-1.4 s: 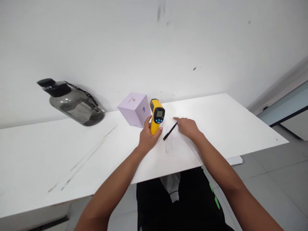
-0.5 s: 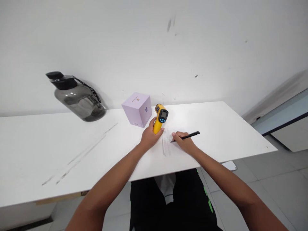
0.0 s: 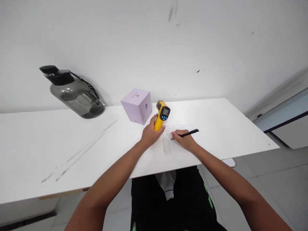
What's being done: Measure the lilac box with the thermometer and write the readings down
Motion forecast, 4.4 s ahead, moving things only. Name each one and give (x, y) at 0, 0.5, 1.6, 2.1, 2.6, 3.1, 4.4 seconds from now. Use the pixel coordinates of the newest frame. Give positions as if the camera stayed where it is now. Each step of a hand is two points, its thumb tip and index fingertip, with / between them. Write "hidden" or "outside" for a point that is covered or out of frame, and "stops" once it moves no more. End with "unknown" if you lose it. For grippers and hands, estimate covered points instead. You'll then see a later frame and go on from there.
black pen: (185, 134) (186, 134) (186, 133) (186, 133) (188, 130) (183, 117) (164, 119)
left hand: (163, 126)/(157, 115) (164, 126)/(158, 115) (164, 127)/(158, 115) (164, 127)/(158, 115) (165, 127)/(158, 115) (164, 127)/(158, 115) (160, 126)/(151, 112)
right hand: (172, 133)/(173, 140) (172, 132)/(174, 140) (173, 131)/(175, 139) (174, 131)/(176, 139) (175, 129)/(176, 137) (171, 113)/(170, 122) (158, 126)/(158, 123)

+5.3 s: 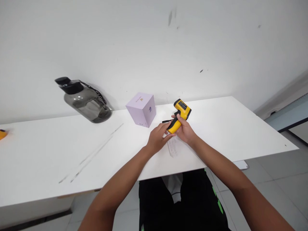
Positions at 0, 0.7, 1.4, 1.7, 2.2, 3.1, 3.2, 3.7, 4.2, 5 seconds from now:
yellow infrared thermometer: (179, 115) (178, 117) (178, 116) (174, 119) (171, 122) (175, 115) (177, 114) stops
lilac box: (142, 109) (142, 109) (142, 109) (150, 112) (153, 114) (150, 112) (147, 111) (143, 110) stops
left hand: (174, 135)/(171, 122) (170, 130)/(165, 123) (150, 117)/(131, 110) (154, 119)/(142, 112) (156, 119)/(145, 113) (155, 119)/(140, 112) (153, 119)/(137, 112) stops
right hand: (177, 114)/(174, 117) (177, 113)/(173, 117) (174, 120)/(173, 116) (167, 128)/(168, 123) (166, 129)/(166, 127) (170, 126)/(173, 118) (172, 125)/(175, 117) stops

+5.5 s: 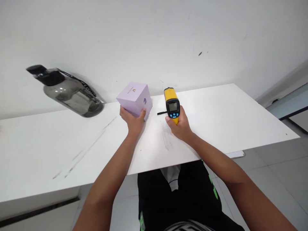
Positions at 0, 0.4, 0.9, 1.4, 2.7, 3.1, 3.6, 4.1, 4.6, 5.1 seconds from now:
yellow infrared thermometer: (172, 105) (167, 111) (156, 105) (160, 108) (172, 116) (169, 117) stops
black pen: (163, 113) (163, 113) (171, 110) (189, 83) (188, 128) (187, 129) (187, 129) (187, 128) (188, 128) (190, 122)
left hand: (145, 110)/(122, 103) (170, 136)/(161, 109) (160, 119)/(151, 108) (163, 121)/(154, 108) (169, 128)/(168, 117) (168, 125)/(167, 116) (170, 128)/(166, 113) (169, 127)/(166, 113) (168, 126)/(166, 113) (167, 127)/(163, 111)
right hand: (166, 117)/(170, 109) (166, 118)/(162, 113) (175, 106)/(178, 103) (199, 92)/(194, 93) (168, 130)/(175, 136) (169, 130)/(176, 137) (169, 130)/(175, 137) (169, 129)/(175, 136) (170, 129)/(175, 136) (174, 119)/(172, 125)

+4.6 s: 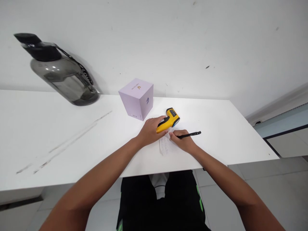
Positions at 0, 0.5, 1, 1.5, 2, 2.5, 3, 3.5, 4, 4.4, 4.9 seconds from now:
yellow infrared thermometer: (169, 121) (168, 121) (161, 108) (174, 113) (169, 118) (168, 118) (167, 119) (179, 110) stops
black pen: (186, 135) (191, 130) (179, 126) (179, 125) (179, 123) (179, 120) stops
lilac box: (137, 99) (137, 99) (137, 99) (137, 99) (145, 104) (149, 107) (149, 107) (143, 102) (136, 99) stops
left hand: (167, 130)/(166, 117) (166, 131)/(163, 115) (159, 121)/(149, 107) (155, 120)/(141, 103) (148, 110)/(135, 103) (150, 112)/(139, 104) (151, 113)/(140, 105) (148, 111)/(131, 101) (145, 110)/(125, 102) stops
right hand: (169, 134)/(172, 142) (175, 125)/(171, 130) (181, 120)/(180, 112) (168, 116)/(167, 111) (162, 123)/(163, 119) (162, 125)/(163, 120) (162, 127)/(163, 122) (172, 117)/(176, 111) stops

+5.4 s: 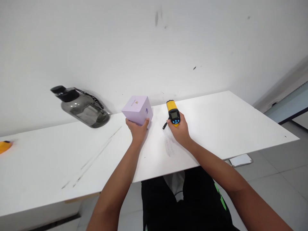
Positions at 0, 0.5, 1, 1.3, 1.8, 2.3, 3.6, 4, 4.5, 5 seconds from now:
yellow infrared thermometer: (173, 113) (156, 137) (157, 141) (155, 138) (156, 135) (152, 131) stops
black pen: (166, 124) (166, 124) (166, 124) (166, 124) (166, 124) (173, 107) (176, 134) (177, 134) stops
left hand: (148, 119)/(130, 116) (147, 119)/(130, 115) (147, 119)/(130, 115) (148, 119)/(129, 115) (159, 128)/(152, 122) (168, 135)/(164, 136) (172, 149)/(168, 138) stops
right hand: (169, 121)/(173, 113) (162, 144)/(156, 131) (150, 154)/(153, 136) (151, 151)/(150, 136) (158, 136)/(153, 129) (180, 112)/(178, 113) (170, 136)/(174, 143) (170, 135)/(175, 142) (171, 135)/(176, 142) (171, 135)/(178, 141)

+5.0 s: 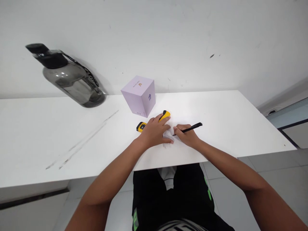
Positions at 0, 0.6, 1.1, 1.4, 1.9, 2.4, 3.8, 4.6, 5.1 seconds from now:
yellow infrared thermometer: (152, 122) (152, 122) (155, 121) (156, 121) (161, 125) (179, 109) (172, 115) (178, 111) (183, 104)
black pen: (188, 130) (188, 120) (200, 122) (185, 117) (196, 113) stops
lilac box: (139, 96) (139, 96) (139, 96) (139, 96) (139, 96) (139, 96) (155, 104) (155, 103) (154, 101)
left hand: (172, 142)/(170, 130) (173, 140)/(171, 127) (168, 126)/(163, 116) (164, 128)/(165, 118) (165, 130)/(168, 114) (159, 116)/(141, 99) (157, 111)/(147, 102) (156, 110)/(147, 102) (153, 106)/(147, 103)
right hand: (174, 128)/(179, 136) (175, 123)/(177, 130) (182, 113)/(181, 117) (193, 114)/(190, 109) (177, 123)/(172, 116) (183, 118)/(188, 104) (166, 122)/(169, 120) (170, 118)/(173, 115) (175, 113)/(180, 106)

